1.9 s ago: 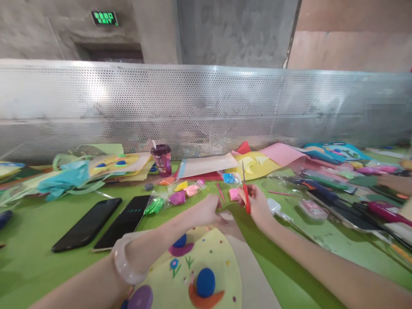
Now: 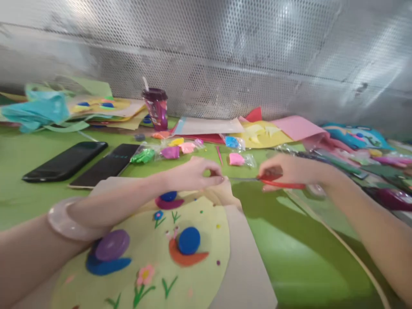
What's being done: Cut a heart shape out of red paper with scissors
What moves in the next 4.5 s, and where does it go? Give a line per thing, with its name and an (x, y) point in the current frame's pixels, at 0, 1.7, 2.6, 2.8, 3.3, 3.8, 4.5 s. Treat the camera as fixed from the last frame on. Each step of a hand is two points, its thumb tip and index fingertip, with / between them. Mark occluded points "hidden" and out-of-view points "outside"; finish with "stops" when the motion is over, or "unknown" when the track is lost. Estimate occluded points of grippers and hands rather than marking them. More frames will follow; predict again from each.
red-handled scissors: (270, 182) hidden (282, 178) (282, 179) (286, 181) (284, 181) (279, 182)
beige paper with snail artwork: (164, 240) (159, 253) (161, 244) (162, 242) (167, 236) (164, 239) (161, 242)
left hand: (224, 180)/(217, 185) (160, 128)/(170, 136) unknown

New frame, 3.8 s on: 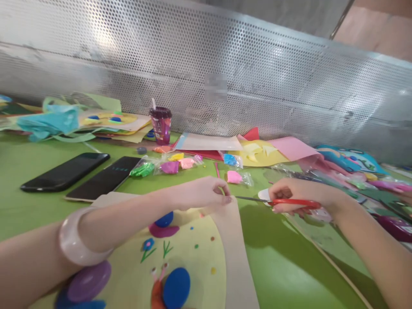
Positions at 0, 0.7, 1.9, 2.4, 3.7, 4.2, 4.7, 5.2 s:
red-handled scissors: (280, 202) (276, 203) (274, 204) (273, 204) (275, 204) (290, 211) (291, 230) (292, 256)
beige paper with snail artwork: (154, 262) (151, 265) (151, 266) (151, 267) (152, 268) (148, 282) outside outside
left hand: (235, 200)/(228, 201) (232, 200)/(226, 202) (230, 200)/(226, 202) (230, 199)/(226, 203) (231, 200)/(225, 204) (241, 225)/(237, 228) (243, 289)/(236, 304) (242, 282)/(239, 306)
right hand: (270, 211)/(282, 209) (267, 212)/(279, 212) (265, 211)/(275, 211) (265, 212)/(277, 211) (268, 217)/(279, 210) (295, 224)/(281, 211) unknown

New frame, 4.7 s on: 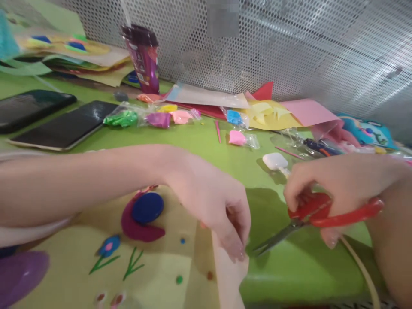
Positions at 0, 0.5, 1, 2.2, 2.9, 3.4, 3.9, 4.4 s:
red-handled scissors: (302, 197) (300, 222) (295, 223) (293, 224) (292, 225) (292, 225) (294, 226) (306, 222)
left hand: (245, 256)/(235, 269) (243, 247)/(236, 269) (267, 258)/(248, 253) (239, 251)/(233, 266) (239, 252)/(233, 266) (237, 249)/(234, 266) (237, 249)/(234, 266) (241, 246)/(234, 263)

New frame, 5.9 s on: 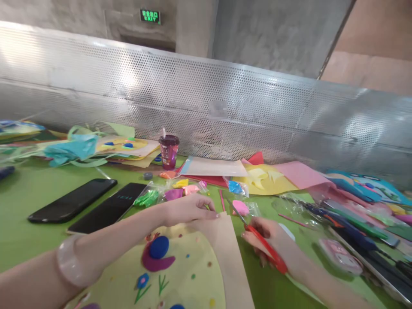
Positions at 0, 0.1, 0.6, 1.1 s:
beige paper with snail artwork: (161, 280) (160, 280) (151, 288) (152, 291)

